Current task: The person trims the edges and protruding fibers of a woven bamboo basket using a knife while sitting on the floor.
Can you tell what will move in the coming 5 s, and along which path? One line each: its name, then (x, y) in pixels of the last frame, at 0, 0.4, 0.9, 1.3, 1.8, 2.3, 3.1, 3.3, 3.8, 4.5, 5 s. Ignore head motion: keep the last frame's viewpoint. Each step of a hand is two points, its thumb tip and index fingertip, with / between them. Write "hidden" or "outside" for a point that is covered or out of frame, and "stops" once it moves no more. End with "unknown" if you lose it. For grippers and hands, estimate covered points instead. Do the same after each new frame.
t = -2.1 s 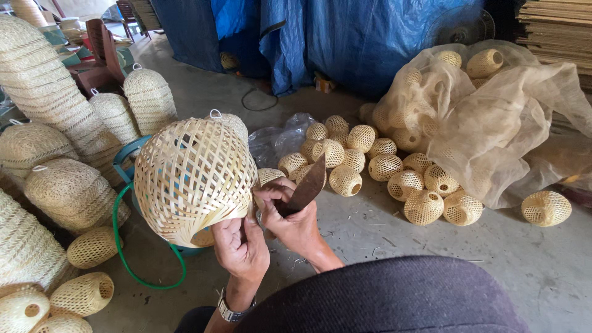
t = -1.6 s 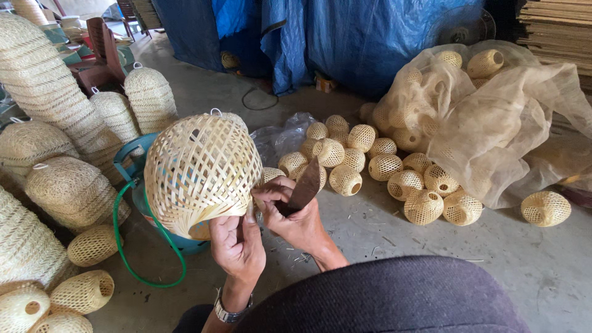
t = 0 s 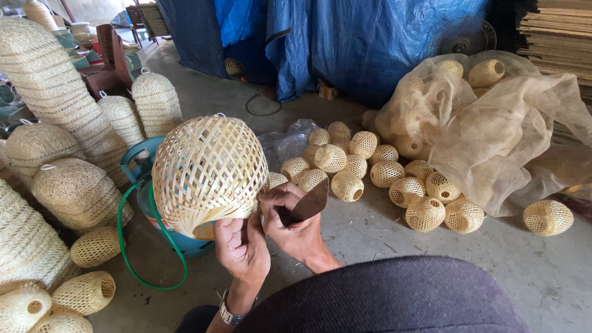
round woven bamboo basket: (209, 176) (209, 176) (211, 172) (206, 175) (207, 176) (217, 174) (229, 182) (236, 185) (236, 188) (236, 189) (230, 190)
knife with wooden handle: (305, 206) (305, 204) (304, 207) (300, 197) (294, 211) (273, 228) (316, 217) (313, 215) (314, 214) (310, 224) (295, 231)
left hand: (255, 215)/(239, 203) (256, 215)/(239, 202) (247, 215)/(231, 201) (252, 218)/(237, 202) (247, 219)/(229, 201) (247, 222)/(223, 199) (242, 227)/(223, 209) (247, 232)/(226, 213) (249, 233)/(223, 209) (247, 238)/(223, 215) (247, 239)/(224, 214)
right hand: (267, 208)/(264, 201) (270, 210)/(264, 202) (264, 212)/(260, 198) (265, 203)/(260, 196) (260, 210)/(256, 195) (257, 223)/(249, 200) (282, 218)/(277, 202) (279, 213)/(277, 197) (276, 220)/(273, 204) (271, 227)/(271, 212) (269, 224)/(268, 209)

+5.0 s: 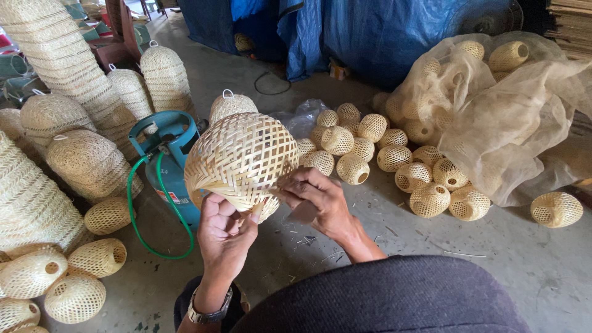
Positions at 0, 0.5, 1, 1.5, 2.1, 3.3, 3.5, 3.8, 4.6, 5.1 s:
round woven bamboo basket: (242, 166) (243, 165) (244, 161) (249, 156) (245, 153) (249, 158) (248, 156) (246, 156) (253, 154) (253, 153)
knife with wooden handle: (306, 209) (290, 229) (284, 233) (288, 231) (312, 199) (293, 192) (283, 201) (298, 197) (296, 214) (306, 194)
left hand: (258, 215)/(236, 189) (260, 214)/(240, 185) (259, 213)/(238, 182) (261, 210)/(238, 183) (259, 211)/(235, 178) (244, 189)/(236, 174) (244, 191)/(235, 175) (243, 191)/(235, 173) (250, 187)/(245, 172) (254, 190)/(245, 163)
right hand: (281, 201)/(280, 186) (283, 204)/(279, 183) (280, 201)/(278, 182) (276, 205)/(278, 186) (277, 200)/(278, 191) (278, 192)/(274, 177) (280, 196)/(277, 179) (277, 194)/(273, 184) (279, 189)/(279, 178) (283, 187)/(281, 176)

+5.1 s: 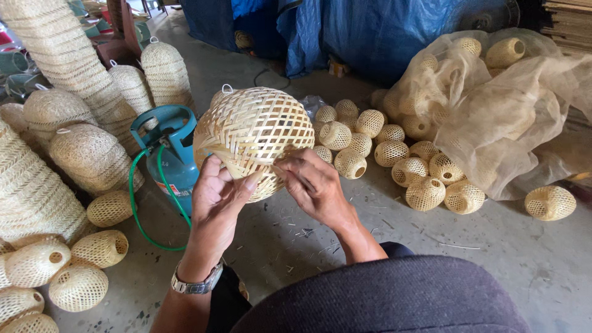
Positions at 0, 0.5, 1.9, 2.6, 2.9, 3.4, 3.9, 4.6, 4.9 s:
round woven bamboo basket: (253, 142) (254, 136) (254, 158) (218, 133) (219, 135) (245, 151) (250, 155) (226, 142) (216, 139)
knife with wooden handle: (305, 183) (314, 174) (321, 159) (326, 182) (326, 178) (297, 207) (296, 217) (320, 172) (322, 169)
left hand: (255, 179)/(245, 152) (258, 184)/(245, 154) (240, 175)/(234, 165) (255, 190)/(250, 170) (254, 191)/(245, 168) (253, 194)/(254, 168) (255, 194)/(259, 174) (251, 189)/(249, 170) (258, 191)/(259, 174)
right hand: (282, 176)/(280, 166) (286, 176)/(281, 165) (292, 173)/(313, 133) (289, 183)/(285, 174) (286, 179)/(282, 169) (289, 180)/(284, 160) (288, 181)/(285, 166) (282, 185)/(278, 174) (283, 182)/(279, 172)

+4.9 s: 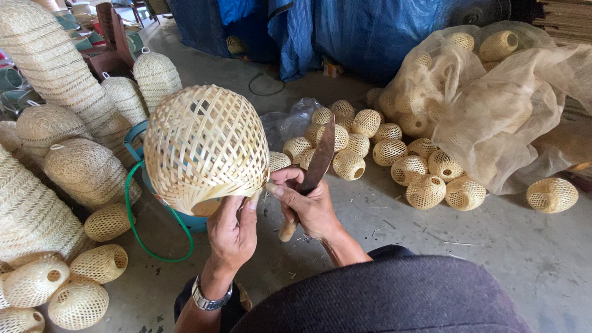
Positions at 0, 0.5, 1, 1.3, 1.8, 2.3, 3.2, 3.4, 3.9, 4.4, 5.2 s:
round woven bamboo basket: (206, 149) (212, 151) (208, 149) (204, 152) (203, 155) (210, 161) (209, 155) (205, 155) (228, 158) (226, 155) (237, 165)
knife with wooden handle: (314, 174) (311, 172) (313, 185) (314, 194) (304, 185) (303, 174) (293, 175) (287, 188) (286, 219) (279, 226) (283, 213)
left hand: (251, 200)/(251, 182) (251, 200)/(248, 181) (253, 199)/(247, 180) (255, 201)/(249, 182) (256, 203)/(248, 184) (261, 200)/(254, 188) (262, 197)/(248, 183) (263, 198)/(251, 183) (244, 201)/(229, 178) (254, 212)/(234, 189) (247, 204)/(235, 179)
right hand: (276, 189)/(272, 179) (273, 185)/(268, 181) (270, 187)/(274, 185) (271, 188)/(275, 180) (275, 190)/(270, 177) (281, 190)/(273, 175) (274, 191)/(269, 173) (275, 193)/(270, 172) (272, 215)/(266, 183) (266, 226)/(259, 192) (276, 215)/(260, 188)

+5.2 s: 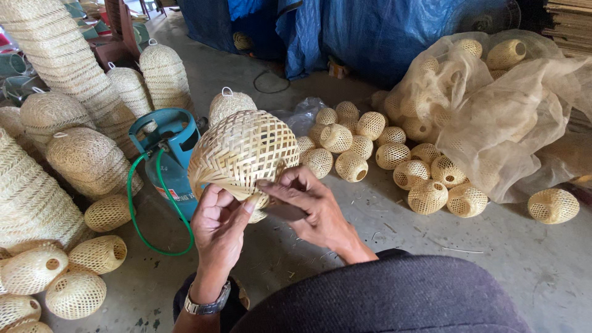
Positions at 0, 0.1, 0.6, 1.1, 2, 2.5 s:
round woven bamboo basket: (243, 162) (238, 160) (232, 153) (231, 153) (207, 151) (203, 150)
knife with wooden handle: (288, 212) (279, 219) (271, 244) (272, 247) (298, 171) (301, 176)
left hand: (252, 201)/(241, 175) (252, 204)/(237, 178) (251, 211)/(236, 184) (247, 211)/(233, 186) (248, 208)/(241, 183) (248, 196)/(236, 174)
right hand: (280, 213)/(266, 186) (278, 213)/(262, 187) (272, 222)/(262, 192) (262, 228)/(260, 189) (261, 185)/(266, 188) (263, 181)/(266, 181)

